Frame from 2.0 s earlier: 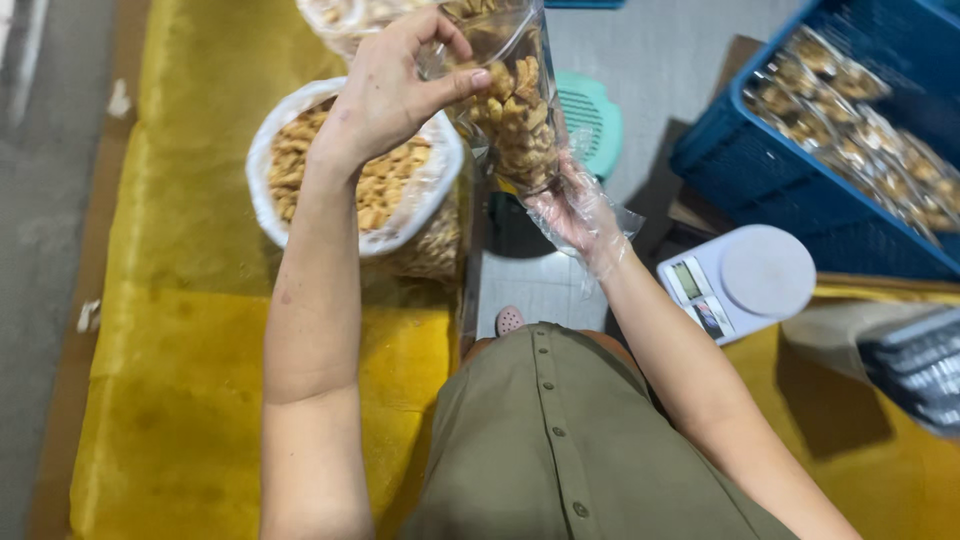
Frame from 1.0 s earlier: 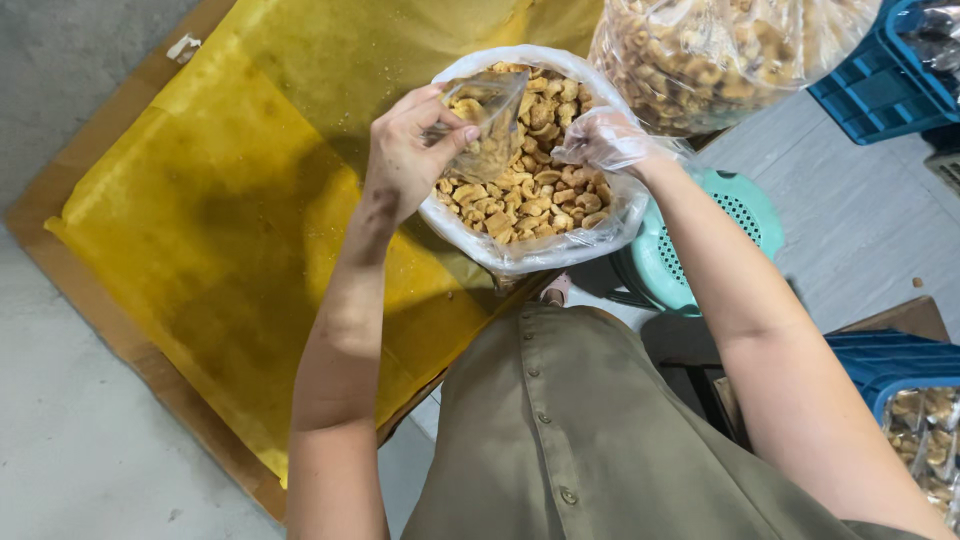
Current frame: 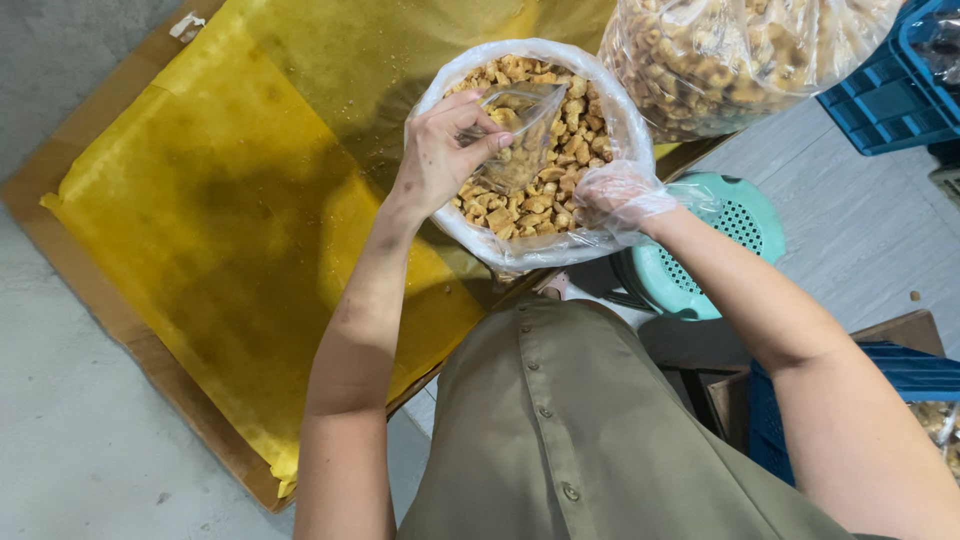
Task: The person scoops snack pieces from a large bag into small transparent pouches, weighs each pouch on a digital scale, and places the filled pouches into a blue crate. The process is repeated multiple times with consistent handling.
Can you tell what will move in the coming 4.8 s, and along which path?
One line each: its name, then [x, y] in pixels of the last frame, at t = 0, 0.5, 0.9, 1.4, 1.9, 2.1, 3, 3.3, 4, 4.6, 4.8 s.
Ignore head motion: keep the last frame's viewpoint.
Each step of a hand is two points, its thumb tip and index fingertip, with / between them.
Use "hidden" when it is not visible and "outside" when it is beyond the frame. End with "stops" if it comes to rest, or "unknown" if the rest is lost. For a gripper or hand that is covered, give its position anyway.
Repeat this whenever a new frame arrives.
clear pouch filled with snack pieces: [514, 135] [521, 143] [524, 142] [525, 147] [514, 206] [520, 251] [556, 365] [642, 434] outside outside outside
left hand: [508, 141]/[496, 131] [516, 140]/[508, 131] [517, 143]/[508, 133] [520, 137]/[508, 130] [502, 146]/[490, 146] [495, 178]/[483, 179] [564, 282]/[551, 275] [652, 353]/[633, 324] outside outside outside
right hand: [591, 210]/[588, 203] [608, 103]/[598, 80] [605, 82]/[600, 52] [577, 84]/[543, 61] [535, 149]/[542, 135] [531, 180]/[534, 168] [612, 302]/[601, 290] [736, 410]/[717, 387] outside outside outside

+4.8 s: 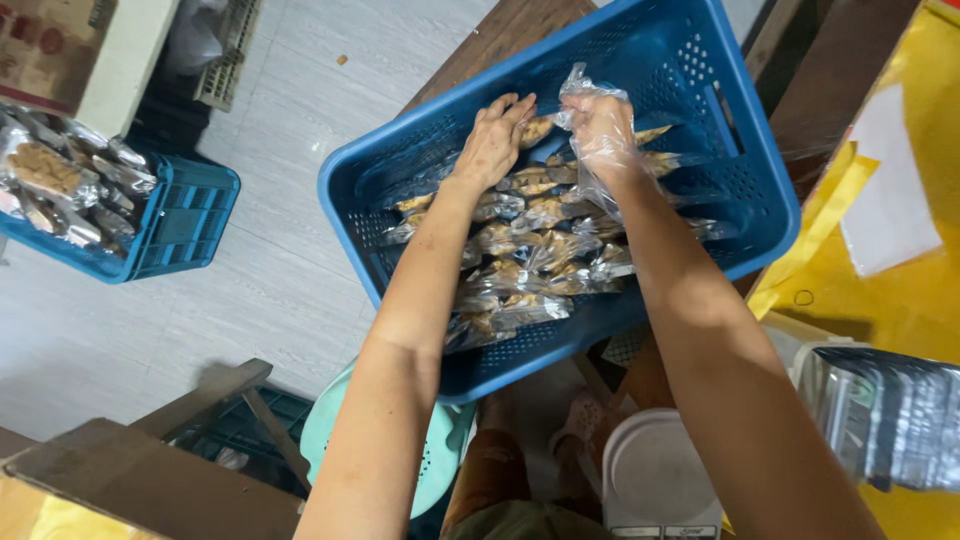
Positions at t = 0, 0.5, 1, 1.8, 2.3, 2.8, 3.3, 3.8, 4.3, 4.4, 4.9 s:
clear pouch filled with snack pieces: [537, 129] [416, 134] [416, 134] [416, 134] [416, 134] hidden hidden hidden hidden hidden hidden
empty silver-backed clear pouch: hidden hidden hidden [669, 333] [671, 339] [445, 411] outside outside outside outside outside
left hand: [524, 121]/[531, 95] [500, 128]/[489, 100] [626, 242]/[604, 216] [648, 332]/[613, 280] [619, 319]/[622, 322] [419, 433]/[420, 428] outside outside outside outside outside
right hand: [582, 110]/[566, 97] [587, 134]/[567, 107] [726, 188]/[711, 144] [728, 349]/[722, 327] [724, 363]/[719, 337] [478, 423]/[458, 396] outside outside outside outside outside

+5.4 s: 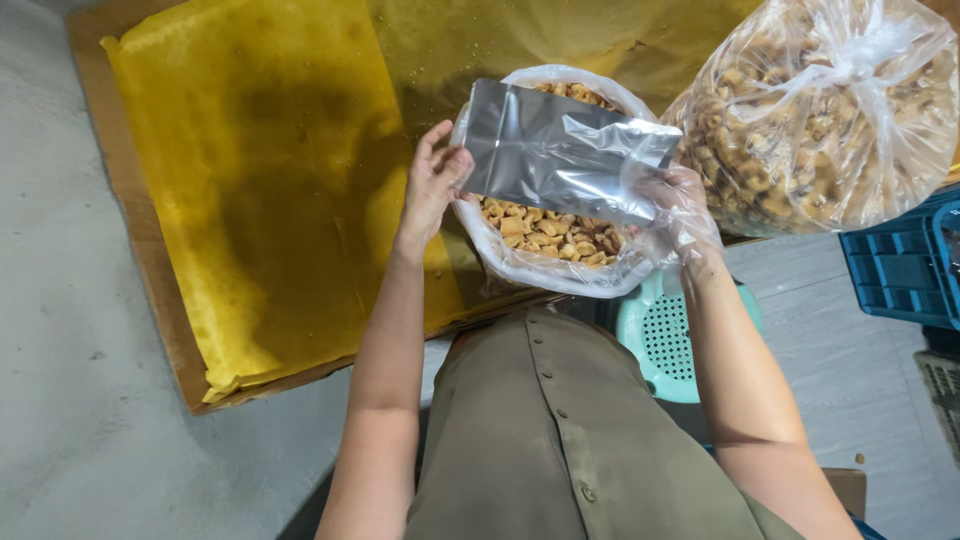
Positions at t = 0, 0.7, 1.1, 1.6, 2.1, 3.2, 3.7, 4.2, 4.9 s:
empty silver-backed clear pouch: [564, 152] [572, 159] [563, 164] [553, 166] [564, 164] [567, 160] [609, 139] [609, 149] [590, 169]
left hand: [460, 160]/[448, 135] [489, 158]/[493, 158] [499, 162]/[492, 146] [489, 167]/[493, 138] [462, 169]/[477, 152] [490, 166]/[493, 162] [470, 128]/[487, 135] [491, 157]/[500, 139] [510, 165]/[515, 129]
right hand: [631, 184]/[632, 174] [629, 181]/[620, 178] [618, 188]/[607, 185] [615, 190]/[608, 188] [631, 179]/[623, 179] [643, 180]/[640, 176] [703, 151]/[700, 143] [704, 153]/[691, 155] [648, 175]/[643, 172]

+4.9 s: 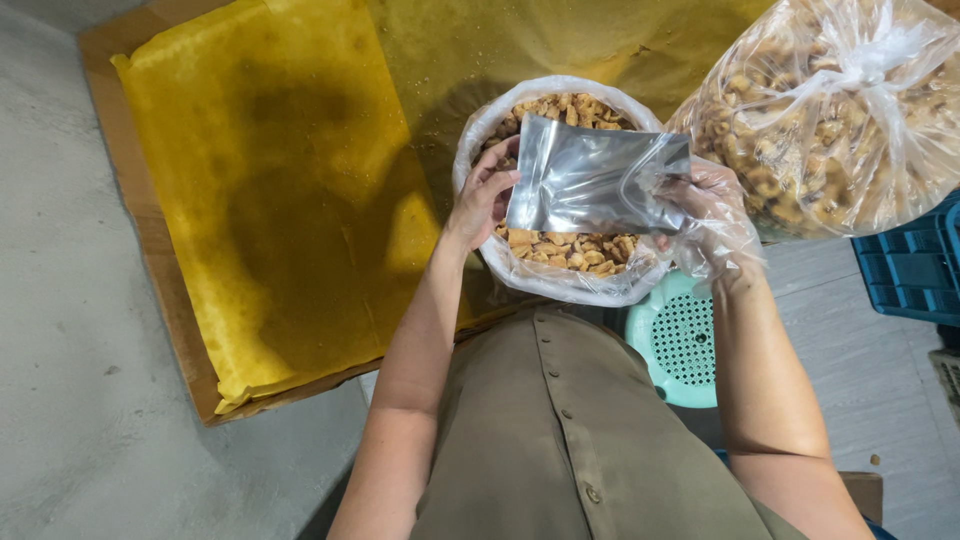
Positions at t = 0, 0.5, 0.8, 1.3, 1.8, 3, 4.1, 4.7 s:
empty silver-backed clear pouch: [597, 179] [592, 162] [594, 164] [594, 167] [595, 167] [612, 173] [482, 90] [435, 120]
left hand: [518, 175]/[522, 139] [482, 157]/[490, 137] [462, 160]/[498, 148] [489, 166]/[502, 157] [511, 176]/[521, 158] [500, 159]/[512, 167] [444, 63]/[494, 40] [383, 147]/[413, 84]
right hand: [656, 184]/[650, 182] [666, 174]/[658, 168] [680, 171]/[673, 161] [662, 181]/[656, 176] [642, 187]/[638, 180] [692, 181]/[690, 174] [593, 93]/[589, 64] [542, 216]/[531, 172]

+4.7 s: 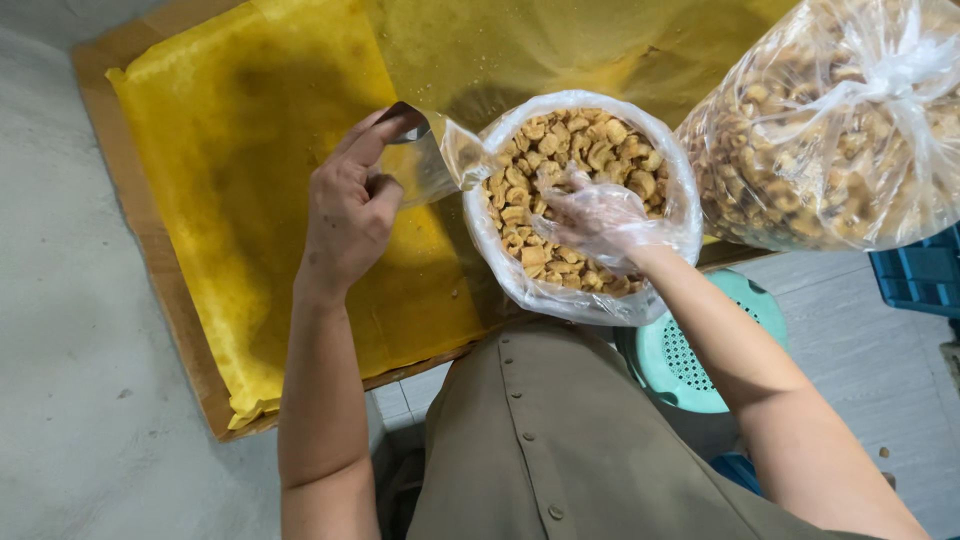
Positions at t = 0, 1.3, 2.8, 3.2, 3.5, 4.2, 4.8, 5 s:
empty silver-backed clear pouch: [435, 154] [440, 153] [448, 159] [446, 158] [444, 160] [706, 139] [693, 155] [670, 122]
left hand: [382, 182]/[411, 119] [381, 182]/[412, 121] [391, 181]/[422, 125] [391, 183]/[422, 124] [390, 186]/[418, 127] [650, 254]/[658, 206] [637, 235]/[629, 167] [621, 209]/[606, 132]
right hand: [547, 238]/[537, 192] [539, 187]/[548, 164] [575, 155]/[575, 139] [556, 169]/[560, 173] [555, 167]/[554, 168] [628, 197]/[600, 157] [640, 229]/[623, 161] [611, 205]/[601, 148]

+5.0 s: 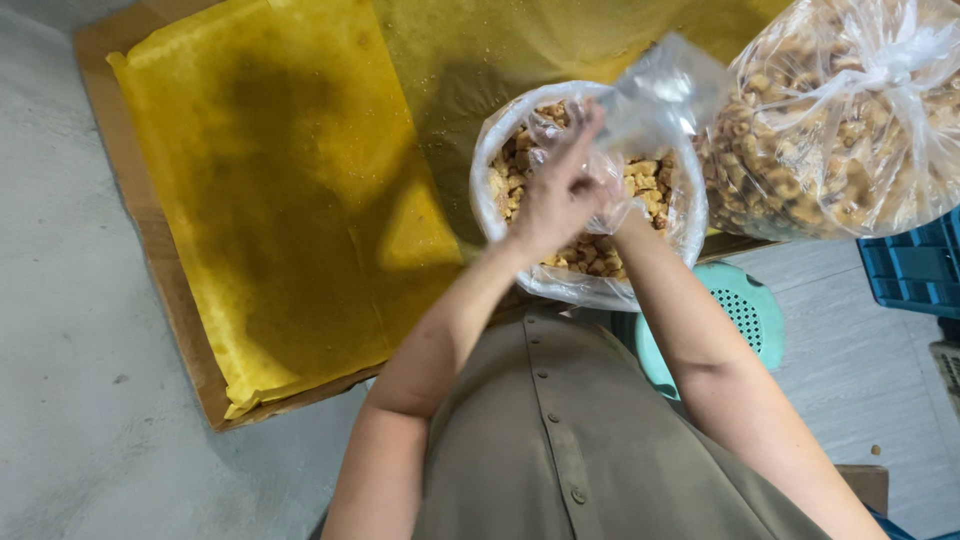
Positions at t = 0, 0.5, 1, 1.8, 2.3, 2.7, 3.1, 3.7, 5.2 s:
empty silver-backed clear pouch: [660, 96] [475, 62] [435, 117] [485, 124] [491, 124] [495, 121] [500, 123] [504, 119] [495, 112]
left hand: [613, 185]/[598, 107] [448, 106]/[433, 44] [406, 155]/[397, 87] [449, 162]/[446, 96] [455, 166]/[451, 99] [456, 163]/[453, 97] [462, 165]/[458, 96] [466, 162]/[461, 92] [456, 154]/[452, 79]
right hand: [603, 185]/[592, 128] [561, 150]/[548, 142] [518, 179]/[523, 186] [574, 198]/[559, 185] [568, 181]/[560, 184] [572, 203]/[564, 196] [567, 187]/[551, 182] [567, 190]/[561, 190] [663, 81]/[662, 80]

